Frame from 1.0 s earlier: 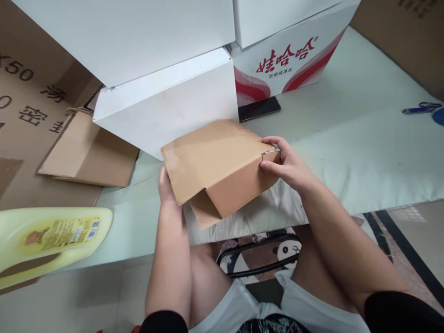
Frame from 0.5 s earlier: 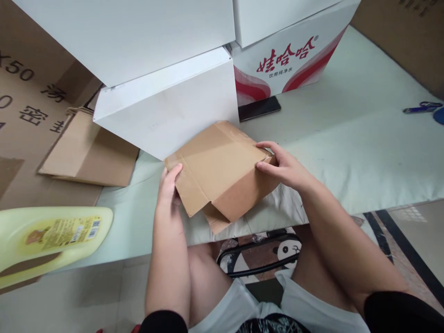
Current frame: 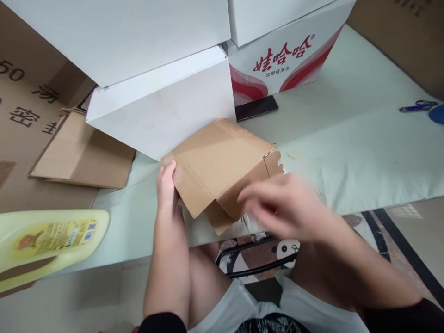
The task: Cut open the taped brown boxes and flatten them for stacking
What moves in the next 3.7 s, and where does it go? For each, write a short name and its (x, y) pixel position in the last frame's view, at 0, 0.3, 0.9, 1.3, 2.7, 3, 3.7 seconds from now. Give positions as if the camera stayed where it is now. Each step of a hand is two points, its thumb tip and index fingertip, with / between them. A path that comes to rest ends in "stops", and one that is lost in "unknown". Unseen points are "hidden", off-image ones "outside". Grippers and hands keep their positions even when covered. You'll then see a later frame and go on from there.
brown cardboard box with notched flaps: (221, 173) (225, 171) (235, 174) (229, 174) (274, 179) outside (350, 54)
left hand: (177, 158)/(179, 160) (181, 159)/(179, 161) (184, 160)/(184, 162) (183, 162)/(179, 164) (202, 161)/(204, 162) (206, 166)/(208, 173) (188, 164)/(180, 186)
right hand: (246, 205)/(243, 206) (223, 232)/(222, 228) (219, 237)/(229, 235) (238, 212)/(250, 214) (284, 226)/(285, 216) (407, 158)/(431, 147) (265, 148)/(274, 156)

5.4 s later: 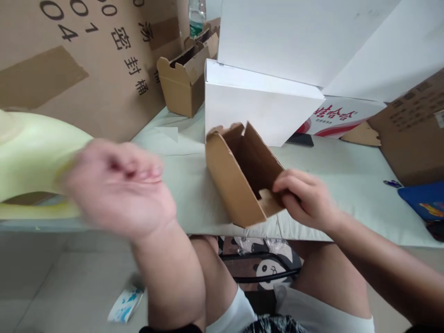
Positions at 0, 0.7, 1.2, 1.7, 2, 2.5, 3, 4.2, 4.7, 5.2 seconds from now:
brown cardboard box with clear tape: (244, 176) (282, 193) (282, 191) (294, 176) (314, 183) (297, 191) (302, 191) (311, 190) stops
white utility knife: (302, 180) (302, 180) (302, 180) (302, 180) (302, 180) (295, 177) (346, 179) (354, 190) (362, 187) (388, 185)
left hand: (118, 136)/(153, 166) (255, 163)/(254, 135) (271, 169)/(266, 156) unknown
right hand: (285, 190)/(274, 196) (326, 213)/(323, 205) (321, 203)/(301, 194) (314, 205)/(312, 165) (335, 168)/(317, 165) (306, 176)/(295, 170) (353, 170)/(361, 174) (338, 183)/(345, 190) (338, 183)/(339, 188) (351, 180)/(353, 190)

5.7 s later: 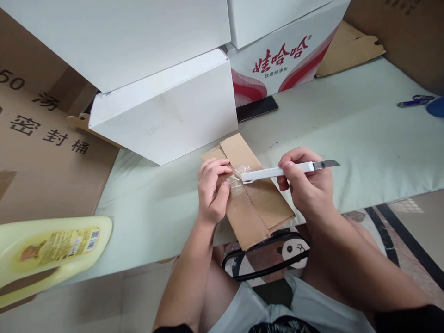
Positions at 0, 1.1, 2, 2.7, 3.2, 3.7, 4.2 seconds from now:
brown cardboard box with clear tape: (246, 191) (247, 190) hidden (236, 182) (252, 193) (253, 192) (248, 193)
white utility knife: (289, 170) (270, 156) (274, 147) stops
right hand: (279, 160)/(281, 175) (266, 167)/(264, 162) (264, 171)/(253, 168) (264, 191)/(242, 166) (253, 188)/(238, 183) (252, 189)/(237, 184) (248, 191)/(246, 200)

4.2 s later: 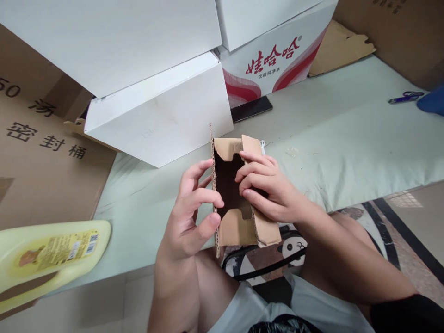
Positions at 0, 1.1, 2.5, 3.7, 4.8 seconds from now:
brown cardboard box with clear tape: (241, 192) (242, 189) (234, 188) (253, 190) (262, 173)
left hand: (221, 213)/(223, 211) (234, 206)/(241, 207) (233, 219)/(241, 213) (240, 224)/(252, 219) (246, 225)/(267, 203)
right hand: (242, 191)/(240, 200) (243, 193)/(240, 201) (254, 189)/(253, 189) (277, 190)/(278, 201) (281, 181)/(284, 195)

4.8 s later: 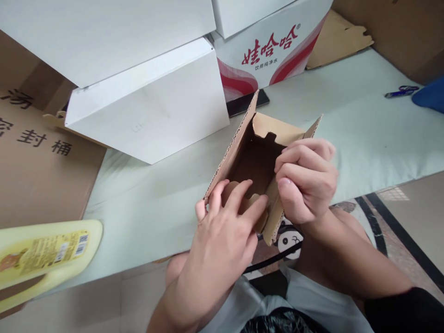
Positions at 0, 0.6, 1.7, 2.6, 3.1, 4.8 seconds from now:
brown cardboard box with clear tape: (258, 168) (262, 168) (271, 158) (272, 158) (272, 155) (202, 163)
left hand: (242, 223)/(264, 199) (252, 220)/(272, 198) (253, 205)/(278, 196) (251, 204)/(278, 193) (248, 207)/(274, 192) (148, 181)/(152, 175)
right hand: (278, 176)/(281, 191) (278, 175)/(280, 191) (293, 165)/(290, 179) (293, 163)/(289, 177) (285, 164)/(284, 176) (298, 141)/(302, 130)

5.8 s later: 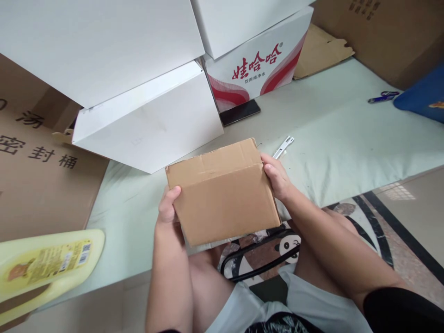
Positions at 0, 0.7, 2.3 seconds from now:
brown cardboard box with clear tape: (222, 194) (208, 174) (240, 135)
white utility knife: (282, 148) (282, 148) (276, 161)
left hand: (177, 186)/(189, 179) (165, 172)/(177, 167) (217, 173)/(241, 183)
right hand: (265, 163)/(254, 171) (251, 176)/(251, 151) (278, 144)/(271, 147)

